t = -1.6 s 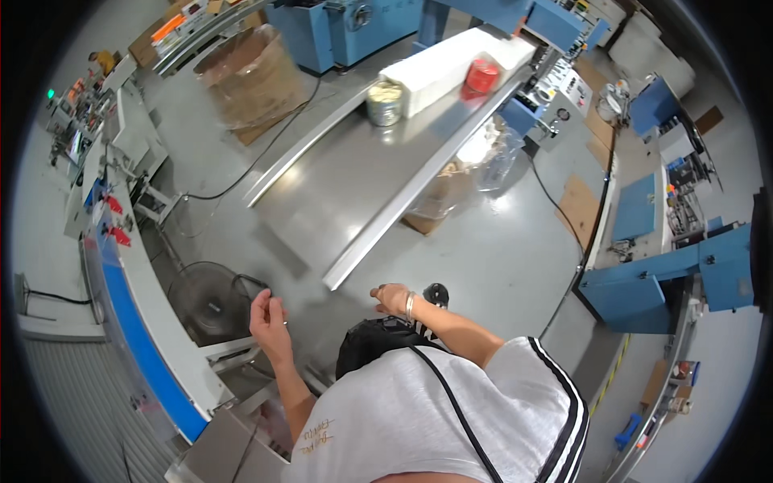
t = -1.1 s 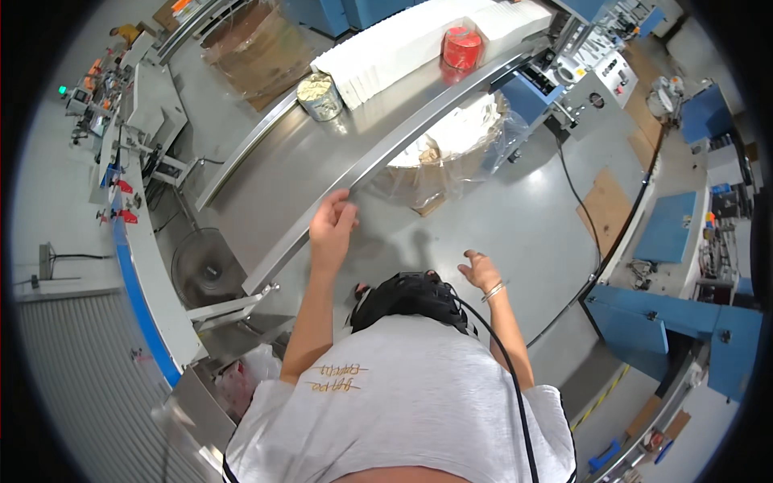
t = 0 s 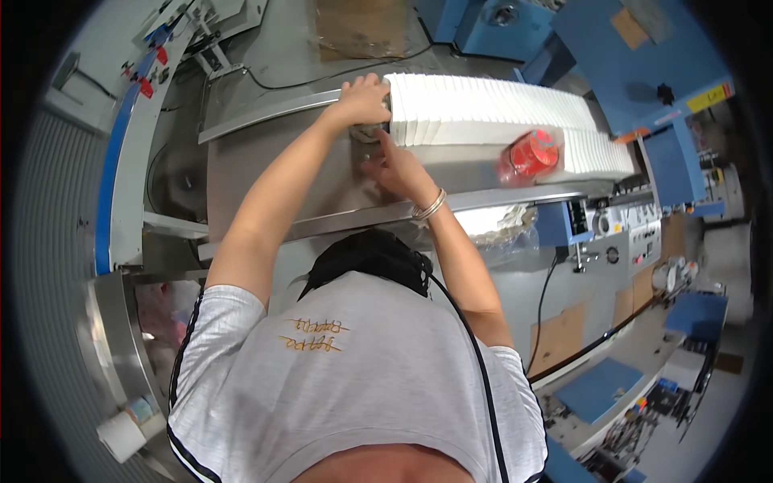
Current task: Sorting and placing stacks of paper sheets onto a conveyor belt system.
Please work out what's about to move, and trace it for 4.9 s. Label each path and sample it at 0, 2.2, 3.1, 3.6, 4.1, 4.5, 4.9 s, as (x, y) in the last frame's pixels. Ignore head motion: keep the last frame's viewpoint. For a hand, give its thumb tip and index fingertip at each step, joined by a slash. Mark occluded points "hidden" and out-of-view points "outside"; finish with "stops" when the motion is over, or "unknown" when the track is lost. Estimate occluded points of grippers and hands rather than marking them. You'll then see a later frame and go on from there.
small stack of white napkins: hidden (390, 110) (393, 110) (391, 108) (384, 109) (337, 84) (301, 166)
left hand: (385, 114)/(386, 93) (400, 90)/(382, 108) (400, 86)/(383, 106) (389, 89)/(384, 98) (375, 76)/(373, 85) (310, 59)/(316, 66) (252, 151)/(267, 147)
right hand: (367, 167)/(373, 143) (410, 95)/(416, 87) (402, 89)/(407, 87) (406, 84)/(400, 84) (397, 95)/(397, 92) (397, 96)/(392, 89) (382, 94)/(396, 97)

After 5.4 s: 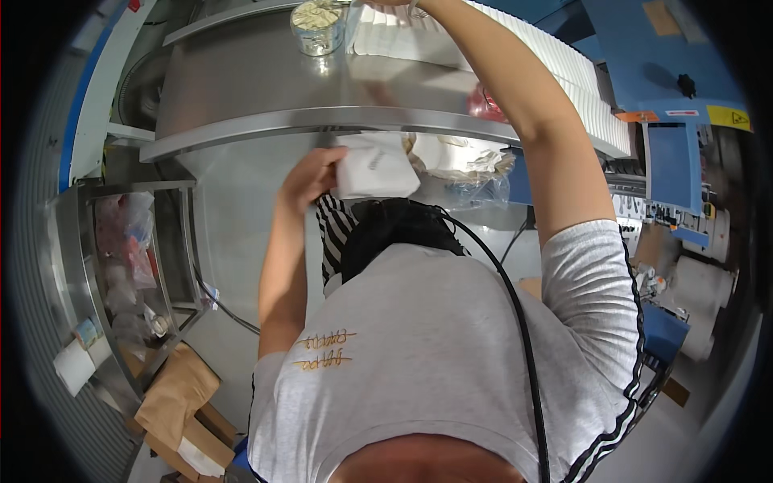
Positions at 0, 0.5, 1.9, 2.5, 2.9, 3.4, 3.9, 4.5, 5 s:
metal can with pale yellow stuffing: (318, 27) (318, 27) (308, 26) (324, 26) (274, 80) (302, 83) stops
red can: (487, 103) (487, 103) (487, 103) (487, 103) (487, 103) (487, 103) (487, 103) (487, 103) (498, 83)
long row of white paper napkins: (501, 51) (501, 51) (456, 37) (454, 36) (455, 42) (454, 38) (456, 36) (464, 44) (454, 44)
small stack of white napkins: (374, 165) (463, 160) hidden hidden hidden hidden hidden hidden hidden
left hand: (346, 150)/(355, 158) (452, 144)/(457, 149) (341, 18)/(344, 26) (353, 8)/(352, 16) (352, 8)/(355, 15) (340, 2)/(352, 13) outside/(338, 13) (370, 11)/(341, 14) (366, 8)/(343, 7)
right hand: outside/(370, 2) (355, 2)/outside (282, 56)/(300, 37) (292, 32)/(295, 13) (277, 96)/(278, 72) (341, 100)/(351, 74) (385, 98)/(389, 81) (423, 96)/(428, 80) (487, 87)/(504, 72)

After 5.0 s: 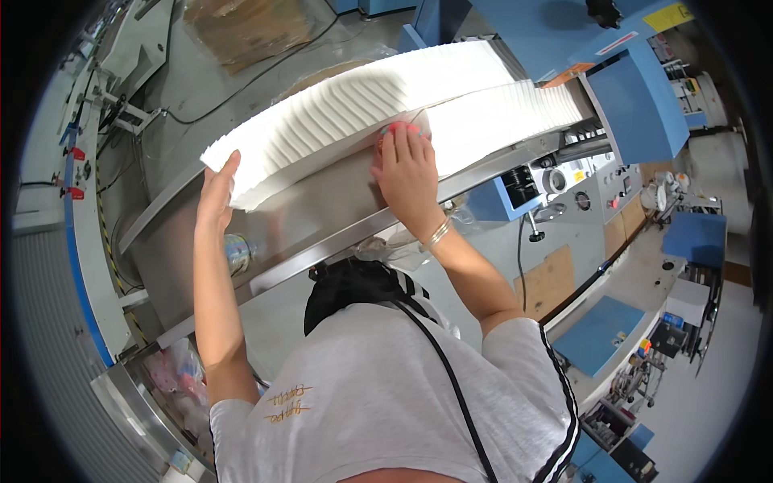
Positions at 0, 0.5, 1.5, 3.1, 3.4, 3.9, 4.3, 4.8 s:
metal can with pale yellow stuffing: (237, 252) (237, 252) (237, 252) (237, 252) (237, 252) (237, 252) (227, 240) (287, 150)
red can: (396, 139) (389, 169) (400, 169) stops
long row of white paper napkins: (338, 118) (338, 113) (324, 125) (289, 137) (242, 171) (262, 167) (272, 163) (257, 174)
left hand: (237, 152)/(227, 148) (241, 157)/(231, 153) (224, 161)/(229, 158) (211, 162)/(221, 157) (169, 197)/(183, 190) (195, 188)/(206, 177) (184, 181)/(202, 175) (183, 198)/(193, 188)
right hand: (382, 160)/(388, 134) (388, 187)/(384, 154) (435, 60)/(440, 60) (359, 85)/(385, 86) (300, 121)/(335, 114) (341, 122)/(376, 116) (222, 264)/(240, 220) (280, 184)/(324, 106)

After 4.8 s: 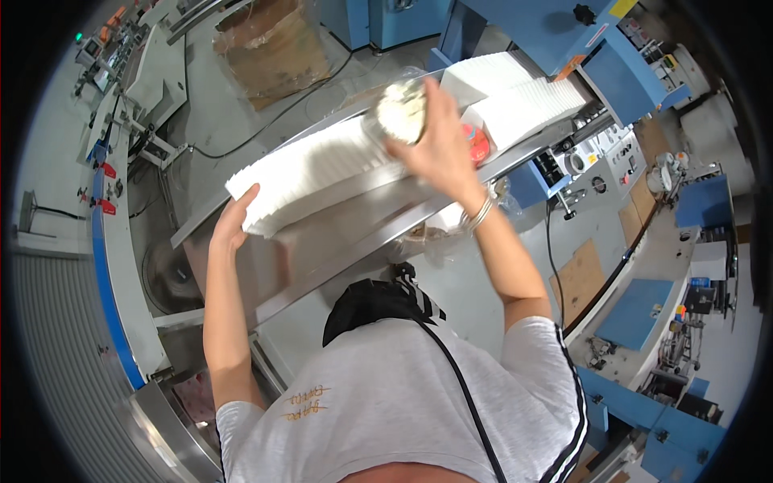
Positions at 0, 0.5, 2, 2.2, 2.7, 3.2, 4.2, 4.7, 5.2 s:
metal can with pale yellow stuffing: (400, 115) (437, 82) (445, 97) (445, 97) (445, 97) (445, 97) (445, 97) hidden hidden
long row of white paper napkins: (332, 167) (346, 162) (343, 162) (329, 166) (279, 228) (285, 229) (255, 236) (160, 357) (176, 443)
left hand: (258, 184)/(262, 181) (249, 193)/(256, 191) (248, 181)/(261, 181) (255, 177)/(264, 177) (202, 249)/(215, 246) (211, 253)/(223, 249) (218, 265)/(209, 251) (169, 396)/(160, 392) (189, 478)/(197, 475)
right hand: (391, 144)/(429, 83) (430, 94)/(456, 66) (422, 107)/(441, 118) (401, 115)/(430, 121) (368, 150)/(376, 158) (399, 149)/(388, 161) (337, 190)/(330, 167) (188, 259)/(175, 250) (160, 402)/(155, 406)

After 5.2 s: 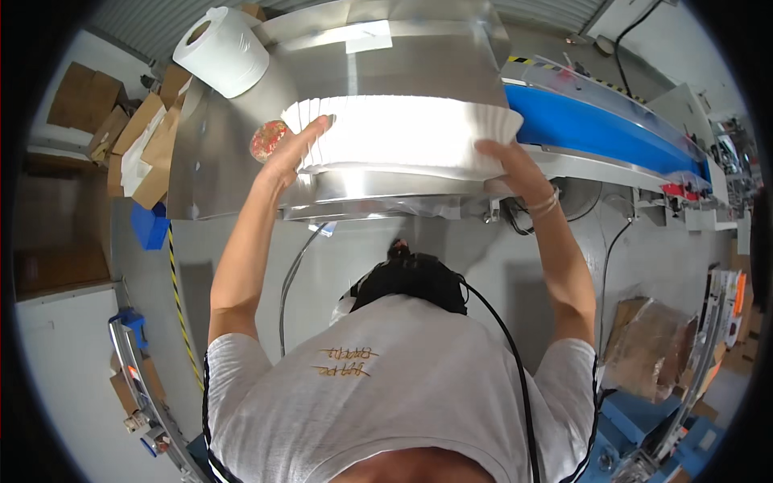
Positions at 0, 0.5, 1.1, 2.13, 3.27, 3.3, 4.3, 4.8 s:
long row of white paper napkins: (405, 135) (393, 154) (362, 162) (337, 154) stops
small stack of white napkins: hidden hidden (547, 94) (561, 111) (569, 117) (572, 119) (690, 123) (690, 123)
small stack of white napkins: hidden hidden hidden hidden hidden hidden (582, 118) (688, 138)
left hand: (330, 118)/(325, 117) (316, 140)/(280, 142) (503, 155)/(490, 121) (481, 155)/(481, 129) (479, 158)/(483, 134) (479, 158)/(483, 134) (472, 151)/(473, 128) (466, 151)/(463, 127)
right hand: (484, 159)/(478, 133) (473, 132)/(466, 132) (505, 137)/(497, 114) (529, 103)/(526, 112) (565, 103)/(571, 106) (568, 105)/(576, 108) (576, 112)/(596, 103) (518, 110)/(514, 110)

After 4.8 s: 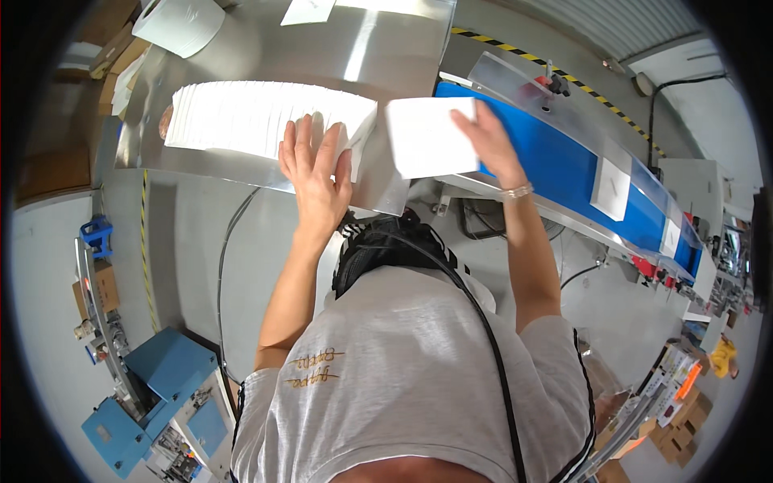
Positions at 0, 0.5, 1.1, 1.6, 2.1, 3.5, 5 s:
small stack of white napkins: (432, 136) (635, 211) (635, 211) (635, 211) (635, 211) hidden hidden
small stack of white napkins: hidden (374, 130) (527, 140) (584, 170) (584, 170) (584, 170) hidden
small stack of white napkins: hidden hidden (354, 121) (434, 129) (561, 161) (561, 161) hidden
small stack of white napkins: hidden hidden hidden hidden (291, 123) (515, 141) (645, 217)
left hand: (343, 155)/(341, 128) (346, 161)/(354, 139) (334, 158)/(338, 135) (325, 151)/(319, 127) (326, 151)/(332, 132) (320, 147)/(316, 119) (310, 151)/(317, 130)
right hand: (450, 114)/(452, 113) (405, 148)/(400, 106) (527, 125)/(558, 121) (452, 110)/(450, 107) (406, 129)/(409, 93) (531, 132)/(557, 133) (347, 128)/(337, 96)

